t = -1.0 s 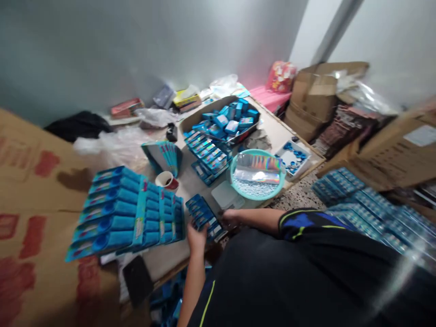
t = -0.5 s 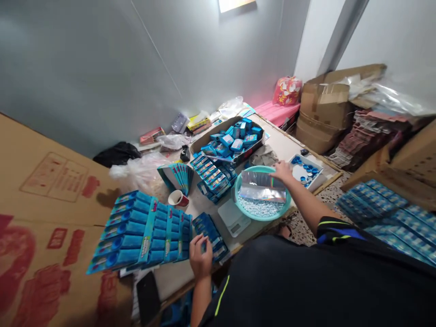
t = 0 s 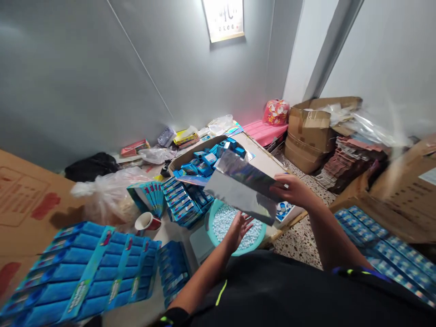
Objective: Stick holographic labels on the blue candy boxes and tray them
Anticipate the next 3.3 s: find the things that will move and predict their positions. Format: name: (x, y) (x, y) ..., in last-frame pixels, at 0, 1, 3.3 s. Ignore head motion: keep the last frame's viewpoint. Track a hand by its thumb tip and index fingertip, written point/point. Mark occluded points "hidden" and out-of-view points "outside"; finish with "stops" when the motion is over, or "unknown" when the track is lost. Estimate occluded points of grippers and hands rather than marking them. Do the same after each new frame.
holographic label sheet: (242, 186) (139, 214) (248, 222)
left hand: (241, 215)/(246, 208) (105, 267)/(97, 296) (125, 279)/(126, 268)
right hand: (269, 190)/(266, 192) (193, 209)/(186, 199) (263, 230)/(268, 227)

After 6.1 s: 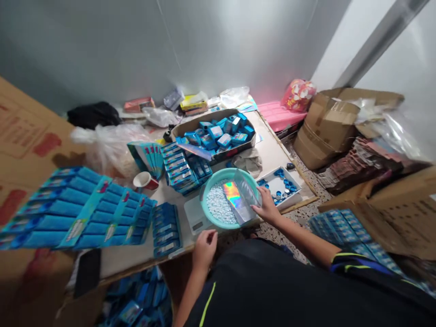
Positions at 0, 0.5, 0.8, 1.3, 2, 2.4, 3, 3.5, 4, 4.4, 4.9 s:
holographic label sheet: (242, 198) (241, 184) (240, 174) (231, 171) (253, 174) (249, 172) (195, 234) (157, 255) (156, 241) (156, 242) (149, 221)
left hand: (216, 233)/(215, 233) (245, 191)/(247, 190) (238, 188)/(240, 185) (249, 191)/(245, 184) (279, 183)/(282, 176) (274, 182)/(284, 176) (214, 221)/(217, 206) (178, 243)/(173, 229) (166, 237)/(170, 225) (171, 231)/(173, 223) (171, 242)/(170, 244)
right hand: (253, 206)/(254, 190) (253, 210)/(248, 203) (257, 204)/(254, 194) (253, 205)/(249, 194) unknown

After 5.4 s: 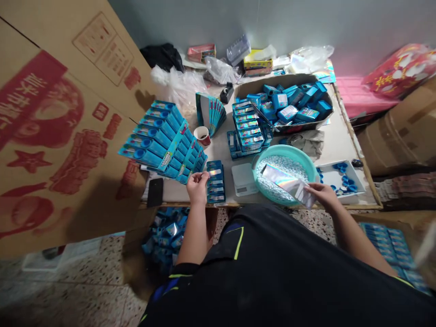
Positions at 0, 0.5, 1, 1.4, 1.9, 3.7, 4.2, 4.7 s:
holographic label sheet: (287, 184) (285, 179) (285, 179) (285, 179) (285, 179) (285, 179) (291, 171) (301, 154)
left hand: (208, 173)/(200, 175) (214, 173)/(207, 174) (213, 170)/(209, 173) (214, 172)/(210, 172) (213, 172)/(214, 175) (212, 175)/(209, 176) (238, 189)/(239, 189) (309, 164)/(301, 165)
right hand: (305, 185)/(305, 184) (222, 174)/(224, 173) (216, 170)/(218, 173) (223, 175)/(224, 171) (220, 172)/(221, 169) unknown

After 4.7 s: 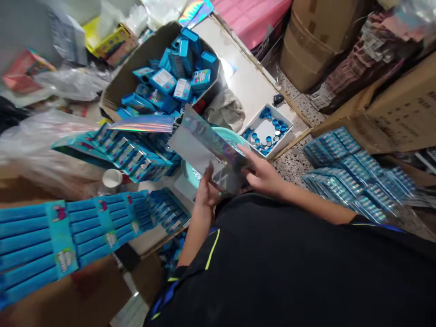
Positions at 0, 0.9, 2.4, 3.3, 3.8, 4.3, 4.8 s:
holographic label sheet: (208, 153) (200, 187) (224, 165) (220, 166) (220, 166) (220, 166) (217, 170)
small holographic label strip: hidden hidden (192, 214) (157, 211) (163, 207) hidden hidden
left hand: (210, 168)/(215, 163) (197, 203)/(181, 192) (186, 223)/(187, 222) (150, 213)/(153, 214) (159, 209)/(158, 212) (151, 217)/(152, 217) (207, 172)/(212, 165)
right hand: (244, 172)/(232, 148) (224, 191)/(214, 188) (231, 162)/(228, 154) (163, 204)/(161, 204) (163, 205)/(163, 199) (168, 196)/(169, 193) (230, 173)/(225, 174)

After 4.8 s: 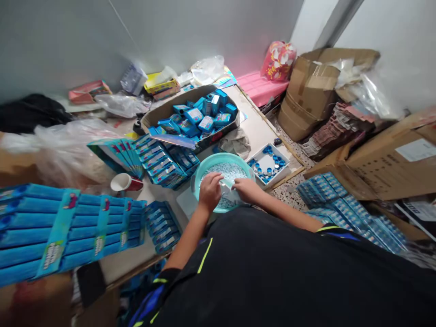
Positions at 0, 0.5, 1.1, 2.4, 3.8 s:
left hand: (219, 185)/(225, 180) (225, 193)/(231, 184) (230, 189)/(231, 189) (226, 188)/(228, 186) (186, 211)/(183, 213)
right hand: (238, 191)/(232, 192) (234, 199)/(233, 202) (237, 196)/(233, 195) (240, 188)/(236, 193) (240, 184)/(239, 186)

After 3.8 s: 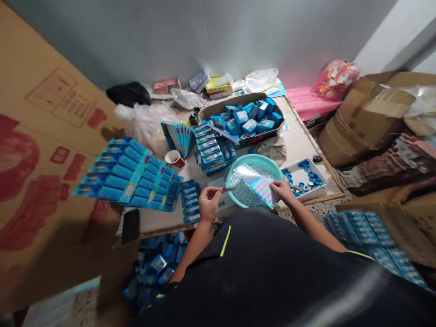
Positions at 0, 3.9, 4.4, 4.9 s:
holographic label sheet: (261, 188) (250, 187) stops
tray of blue candy boxes: (191, 202) (199, 137) (207, 123) (204, 124)
left hand: (222, 189)/(217, 191) (193, 142)/(195, 140) (207, 134)/(203, 127) (210, 139)/(202, 137)

